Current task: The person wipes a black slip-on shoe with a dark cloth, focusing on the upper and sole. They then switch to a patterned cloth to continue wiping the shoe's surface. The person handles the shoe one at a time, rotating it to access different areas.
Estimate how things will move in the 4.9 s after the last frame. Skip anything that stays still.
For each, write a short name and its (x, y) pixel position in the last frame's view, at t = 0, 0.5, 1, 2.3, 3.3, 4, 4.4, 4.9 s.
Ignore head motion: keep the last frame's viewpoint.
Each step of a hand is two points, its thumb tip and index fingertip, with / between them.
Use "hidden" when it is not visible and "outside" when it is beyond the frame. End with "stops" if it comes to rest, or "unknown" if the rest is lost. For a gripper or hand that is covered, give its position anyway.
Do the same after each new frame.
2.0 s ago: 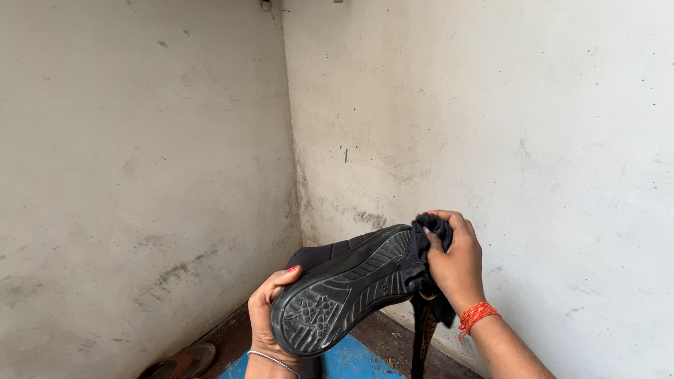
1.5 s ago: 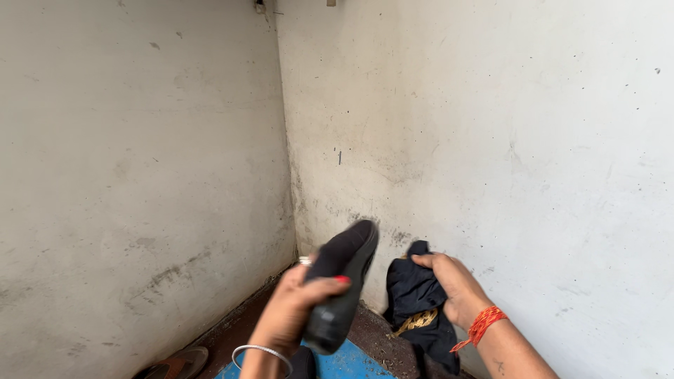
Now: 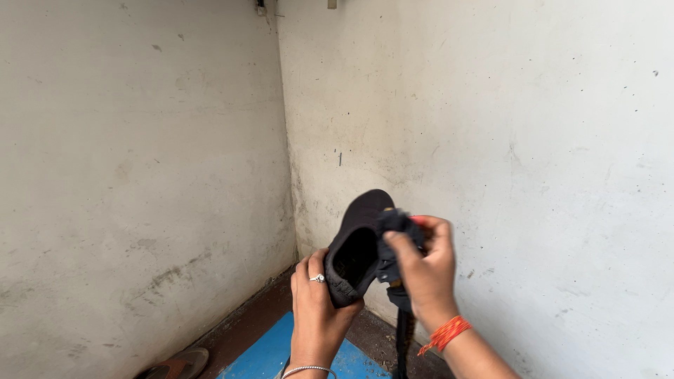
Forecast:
black slip-on shoe: (358, 245) (346, 254) (349, 268) (345, 249) (331, 242) (355, 232) (362, 234) (374, 240)
dark cloth with gold patterned trim: (398, 253) (368, 281) (379, 301) (388, 357) (361, 323) (451, 309) (430, 316) (427, 326)
left hand: (356, 305)/(325, 245) (350, 311)/(323, 253) (359, 318)/(323, 257) (320, 250)/(347, 267) (313, 244)/(326, 248) (362, 264)/(322, 243) (372, 286)/(313, 248) (368, 299)/(328, 254)
right hand: (389, 238)/(410, 226) (358, 275)/(360, 252) (354, 283)/(350, 262) (347, 266)/(348, 233) (360, 295)/(348, 299) (427, 266)/(413, 257) (410, 272)/(394, 231) (406, 279)/(379, 245)

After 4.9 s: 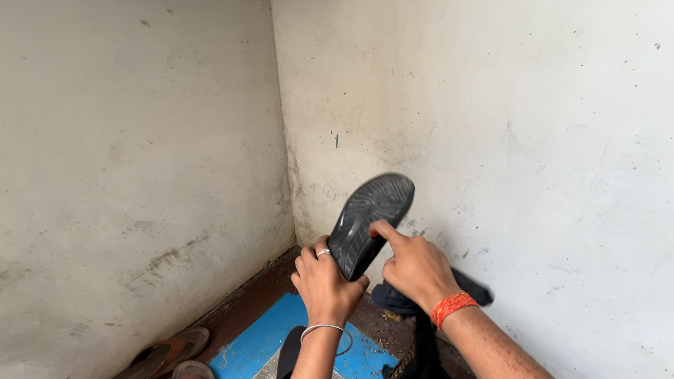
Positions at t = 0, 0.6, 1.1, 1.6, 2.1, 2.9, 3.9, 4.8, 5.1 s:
black slip-on shoe: (369, 224) (372, 227) (373, 239) (358, 243) (320, 277) (271, 327) (250, 347) (256, 362) (256, 362)
black slip-on shoe: (292, 354) (292, 354) (292, 354) (292, 354) (292, 354) (292, 354) (292, 354) (285, 341) (283, 344)
dark cloth with gold patterned trim: (421, 307) (421, 315) (425, 318) (412, 315) (392, 350) (375, 369) outside stops
left hand: (363, 282)/(322, 239) (367, 284)/(326, 237) (364, 295)/(323, 249) (359, 271)/(323, 262) (312, 254)/(319, 274) (255, 326)/(277, 331) outside/(234, 373) outside/(295, 372) outside/(288, 376)
right hand: (401, 262)/(374, 229) (402, 268)/(368, 222) (407, 266)/(378, 222) (400, 266)/(397, 234) (379, 310)/(374, 295) (361, 337)/(355, 327) (339, 362)/(336, 365) (345, 358)/(338, 364) (349, 358)/(341, 364)

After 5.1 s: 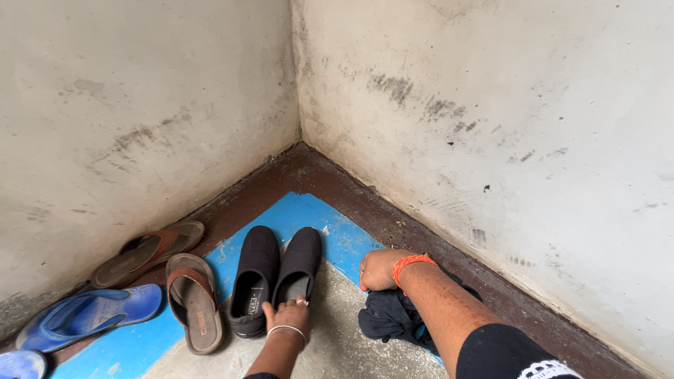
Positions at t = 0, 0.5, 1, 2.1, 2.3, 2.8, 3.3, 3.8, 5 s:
black slip-on shoe: (298, 272) (310, 274) (336, 281) (397, 110) (393, 102) (392, 82) (460, 68) (410, 79) (450, 46)
dark cloth with gold patterned trim: (398, 316) (386, 294) (377, 259) (405, 161) (413, 162) (394, 124) (420, 143) (424, 170) (405, 107)
left hand: (302, 330)/(296, 295) (304, 280)/(301, 265) (322, 228)/(323, 226) outside/(330, 75) outside (239, 33)/(284, 95) outside/(385, 75) (314, 20)/(342, 58) outside/(358, 67)
right hand: (373, 284)/(362, 290) (362, 250)/(355, 263) (385, 219)/(372, 215) (372, 40)/(362, 30) (368, 35)/(359, 35) (324, 78)/(335, 50) (393, 49)/(397, 43) (360, 48)/(357, 35) outside

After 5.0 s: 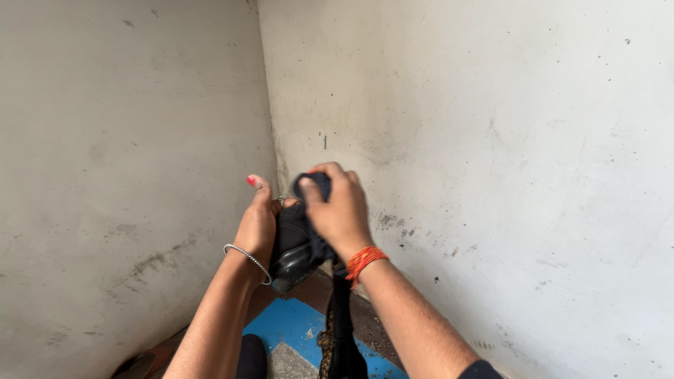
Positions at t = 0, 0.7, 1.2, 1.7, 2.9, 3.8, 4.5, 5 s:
black slip-on shoe: (295, 245) (271, 235) (259, 231) (281, 230) (288, 241) (299, 232) (309, 212) (312, 231)
dark cloth with gold patterned trim: (324, 232) (287, 221) (280, 224) (325, 235) (316, 239) (340, 234) (343, 219) (340, 225)
left hand: (251, 173)/(298, 214) (225, 174)/(254, 209) (199, 187)/(249, 201) (227, 173)/(275, 195) (241, 165)/(282, 206) (289, 168)/(285, 221) (295, 172)/(280, 214) (307, 184)/(320, 209)
right hand: (305, 182)/(314, 173) (260, 203)/(268, 190) (255, 222)/(256, 200) (297, 204)/(297, 189) (282, 218)/(278, 200) (326, 187)/(330, 179) (340, 155)/(323, 170) (333, 172)/(317, 184)

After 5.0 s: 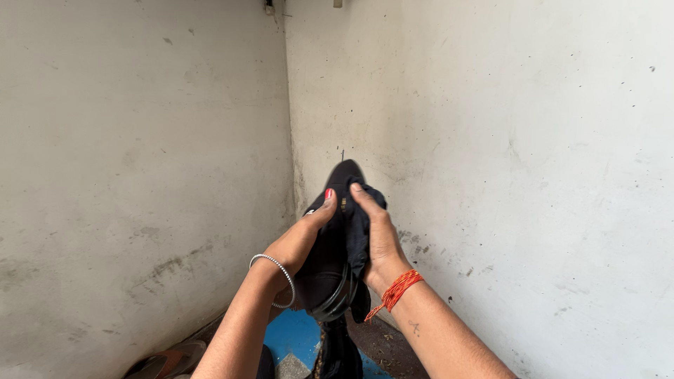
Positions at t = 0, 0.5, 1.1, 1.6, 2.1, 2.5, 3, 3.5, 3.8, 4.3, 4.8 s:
black slip-on shoe: (331, 244) (317, 229) (310, 222) (325, 237) (321, 247) (304, 236) (326, 245) (303, 227) (321, 240) (325, 245) (320, 257)
dark cloth with gold patterned trim: (359, 240) (340, 237) (330, 227) (348, 220) (349, 238) (335, 262) (365, 222) (343, 270) (348, 244) (369, 221) (347, 211)
left hand: (329, 198)/(338, 223) (302, 181)/(333, 207) (283, 190)/(301, 194) (300, 198)/(319, 205) (309, 199)/(328, 213) (285, 199)/(298, 204) (309, 210)/(321, 220) (279, 208)/(286, 209) (302, 217)/(307, 215) (325, 200)/(327, 217) (325, 204)/(327, 217)
right hand: (355, 188)/(337, 199) (325, 208)/(336, 208) (310, 220)/(321, 201) (332, 205)/(339, 186) (325, 221)/(326, 204) (308, 257)/(303, 240) (353, 190)/(360, 174) (305, 268)/(305, 246) (320, 231)/(321, 210) (358, 184)/(367, 176) (348, 166)/(346, 180)

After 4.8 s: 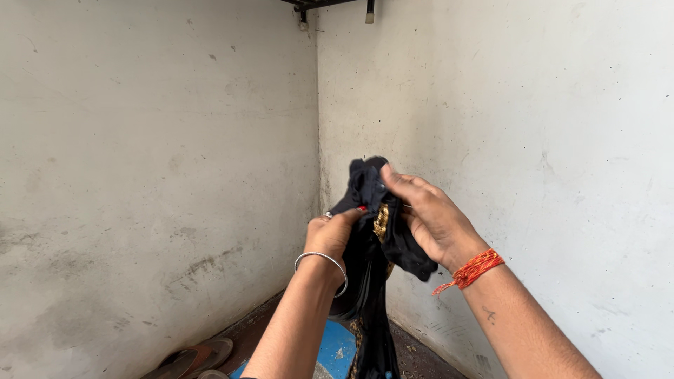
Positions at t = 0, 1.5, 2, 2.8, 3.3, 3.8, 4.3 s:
black slip-on shoe: (356, 258) (333, 263) (344, 271) (341, 257) (341, 241) (348, 241) (342, 236)
dark cloth with gold patterned trim: (383, 216) (394, 240) (395, 226) (370, 241) (385, 234) (384, 223) (351, 243)
left hand: (363, 208)/(363, 220) (326, 206)/(331, 226) (387, 225)/(383, 237) (346, 207)/(352, 227) (338, 207)/(335, 220) (335, 201)/(352, 217) (308, 196)/(330, 199)
right hand: (389, 173)/(382, 186) (420, 187)/(407, 202) (413, 187)/(401, 171) (372, 248)/(386, 191) (416, 214)/(412, 193) (386, 211)/(395, 187) (338, 252)/(340, 238)

